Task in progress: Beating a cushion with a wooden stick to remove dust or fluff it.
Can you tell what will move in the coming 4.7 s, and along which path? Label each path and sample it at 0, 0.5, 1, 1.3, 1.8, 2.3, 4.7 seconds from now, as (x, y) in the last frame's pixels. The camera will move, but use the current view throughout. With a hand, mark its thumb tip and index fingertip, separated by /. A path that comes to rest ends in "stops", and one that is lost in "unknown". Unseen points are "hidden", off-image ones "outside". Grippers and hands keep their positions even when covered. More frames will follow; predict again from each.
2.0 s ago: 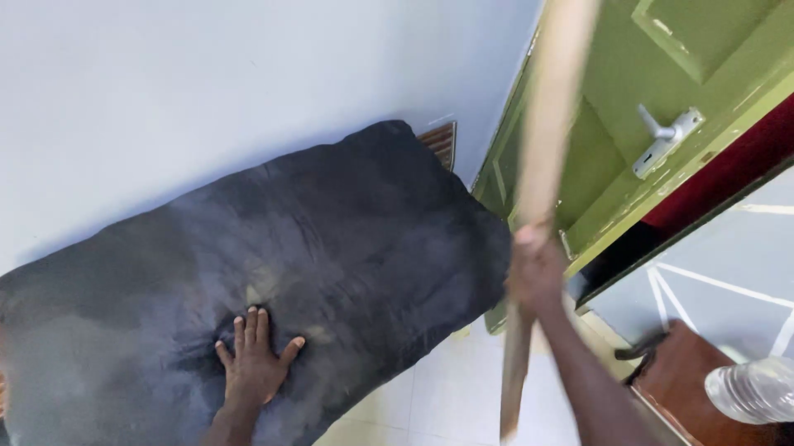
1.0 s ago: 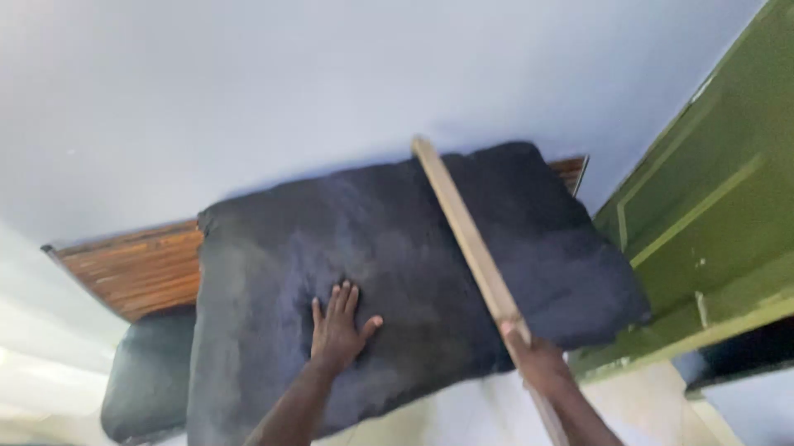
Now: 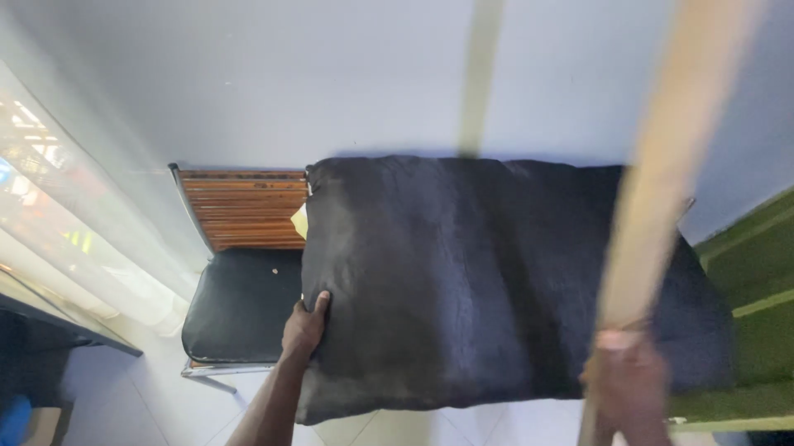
long wooden stick: (639, 248) (425, 256) (151, 307) (77, 196) (162, 217) (218, 230) (259, 239)
large black cushion: (496, 285) (464, 248) (464, 248) (464, 248) (464, 248) (464, 248) (496, 266)
left hand: (327, 293)/(298, 301) (345, 290)/(347, 288) (193, 317)/(200, 301) (117, 282)/(115, 263) (179, 261)/(182, 251) (220, 268)/(225, 265) (306, 322)/(312, 310)
right hand: (594, 335)/(594, 348) (455, 354)/(463, 369) (230, 388)/(264, 370) (228, 376)/(253, 347) (220, 255)/(242, 251) (264, 274)/(281, 274) (716, 310)/(689, 306)

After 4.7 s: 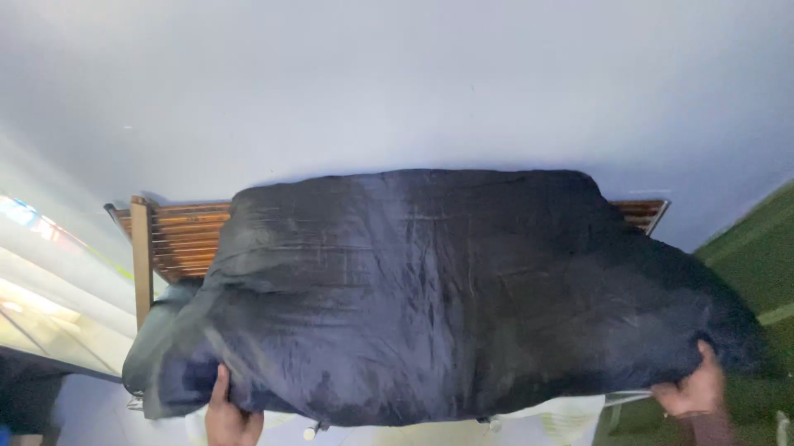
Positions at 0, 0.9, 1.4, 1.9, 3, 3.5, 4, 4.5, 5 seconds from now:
long wooden stick: (143, 279) (143, 279) (143, 279) (143, 279) (119, 222) (132, 226) outside outside (345, 425)
large black cushion: (434, 291) (404, 253) (436, 269) (457, 274) (421, 284) stops
left hand: (220, 368)/(236, 351) (63, 81)/(109, 101) (314, 333)/(288, 303) (238, 328)/(221, 342) (158, 233)/(129, 216) (160, 242)/(142, 230) outside outside (289, 276)/(284, 274)

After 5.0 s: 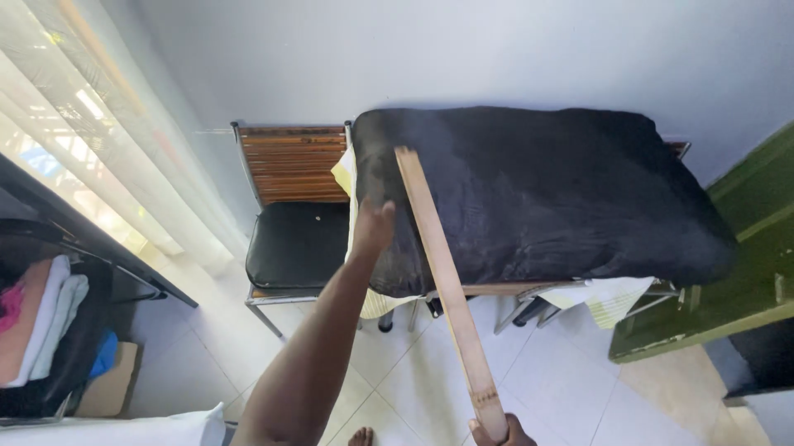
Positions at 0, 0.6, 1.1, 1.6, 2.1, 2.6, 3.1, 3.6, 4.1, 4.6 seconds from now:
long wooden stick: (457, 316) (501, 230) (587, 220) (742, 176) (709, 176) (528, 254) (736, 149) (750, 162) (688, 196) (648, 266)
large black cushion: (527, 198) (530, 209) (492, 209) (503, 213) stops
left hand: (393, 207)/(385, 207) (372, 272)/(370, 276) (395, 262)/(351, 259) (442, 259)/(424, 225) (430, 259)/(406, 229) (416, 247)/(390, 221) (465, 244)/(450, 213) (470, 244)/(447, 216) (488, 240)/(482, 205) (514, 268)/(495, 228)
right hand: (473, 420)/(491, 420) (498, 348)/(516, 357) (551, 313)/(558, 322) (653, 255)/(654, 271) (644, 244)/(639, 267) (523, 317)/(534, 314) (698, 198)/(676, 213) (685, 220)/(677, 240) (677, 249)/(672, 279) (661, 318)/(663, 317)

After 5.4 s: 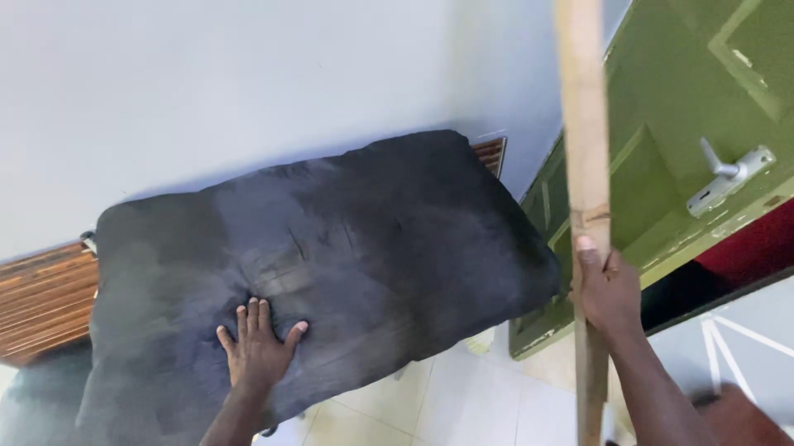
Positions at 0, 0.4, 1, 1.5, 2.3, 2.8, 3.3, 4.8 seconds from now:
long wooden stick: (588, 186) (549, 210) (536, 201) (412, 232) (342, 349) (359, 257) (335, 345) (291, 298)
large black cushion: (323, 279) (323, 279) (323, 279) (323, 279) (323, 279) (323, 279) (382, 274) (357, 274)
left hand: (304, 325)/(261, 299) (300, 333)/(255, 312) (285, 335)/(244, 311) (220, 359)/(185, 340) (194, 367)/(172, 350) (193, 371)/(161, 357) (137, 399)/(143, 404) outside/(169, 439)
right hand: (574, 247)/(571, 267) (565, 265)/(567, 282) (544, 257)/(545, 284) (446, 289)/(455, 301) (384, 406)/(410, 397) (372, 324)/(396, 321) (373, 398)/(393, 380) (347, 385)/(369, 367)

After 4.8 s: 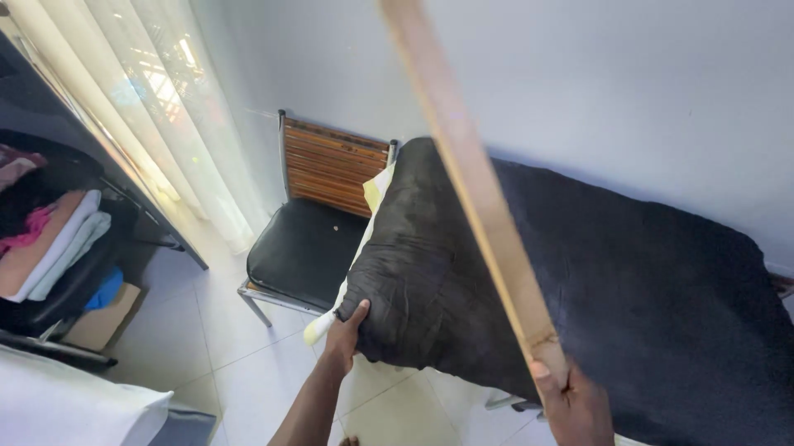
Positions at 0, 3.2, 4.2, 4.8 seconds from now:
long wooden stick: (511, 273) hidden (529, 347) (734, 376)
large black cushion: (564, 291) (556, 293) (552, 297) (551, 280)
left hand: (365, 303)/(364, 305) (407, 173)/(404, 193) (476, 238)/(469, 210) (549, 301)/(542, 261)

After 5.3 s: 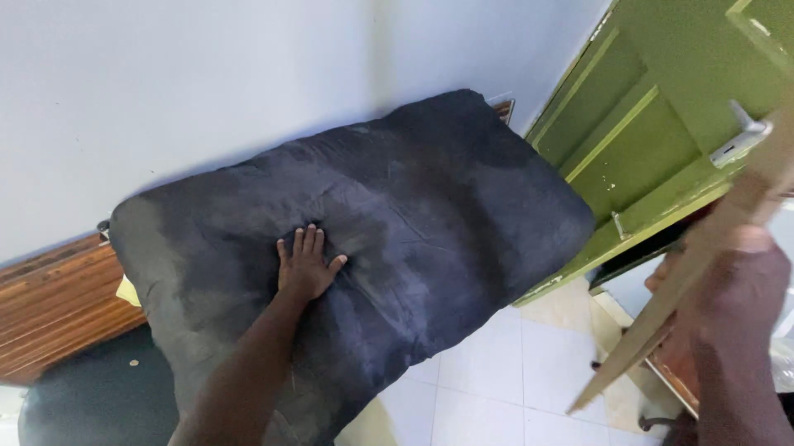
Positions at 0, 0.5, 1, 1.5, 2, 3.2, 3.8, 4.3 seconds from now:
long wooden stick: (713, 235) (466, 266) (767, 165) (654, 142) (530, 190) hidden (466, 245) (742, 138)
large black cushion: (347, 260) (347, 260) (347, 260) (347, 260) (347, 260) (391, 248) (338, 274) (329, 272)
left hand: (346, 256)/(318, 229) (372, 249)/(349, 223) (414, 266)/(382, 234) (412, 261)/(374, 232) (402, 252)/(364, 225) (155, 312)/(122, 364) (127, 316)/(72, 339) (385, 306)/(357, 266)
right hand: (706, 253)/(663, 278) (485, 332)/(493, 358) (689, 220)/(683, 223) (642, 216)/(642, 243) (559, 248)/(571, 267) unknown

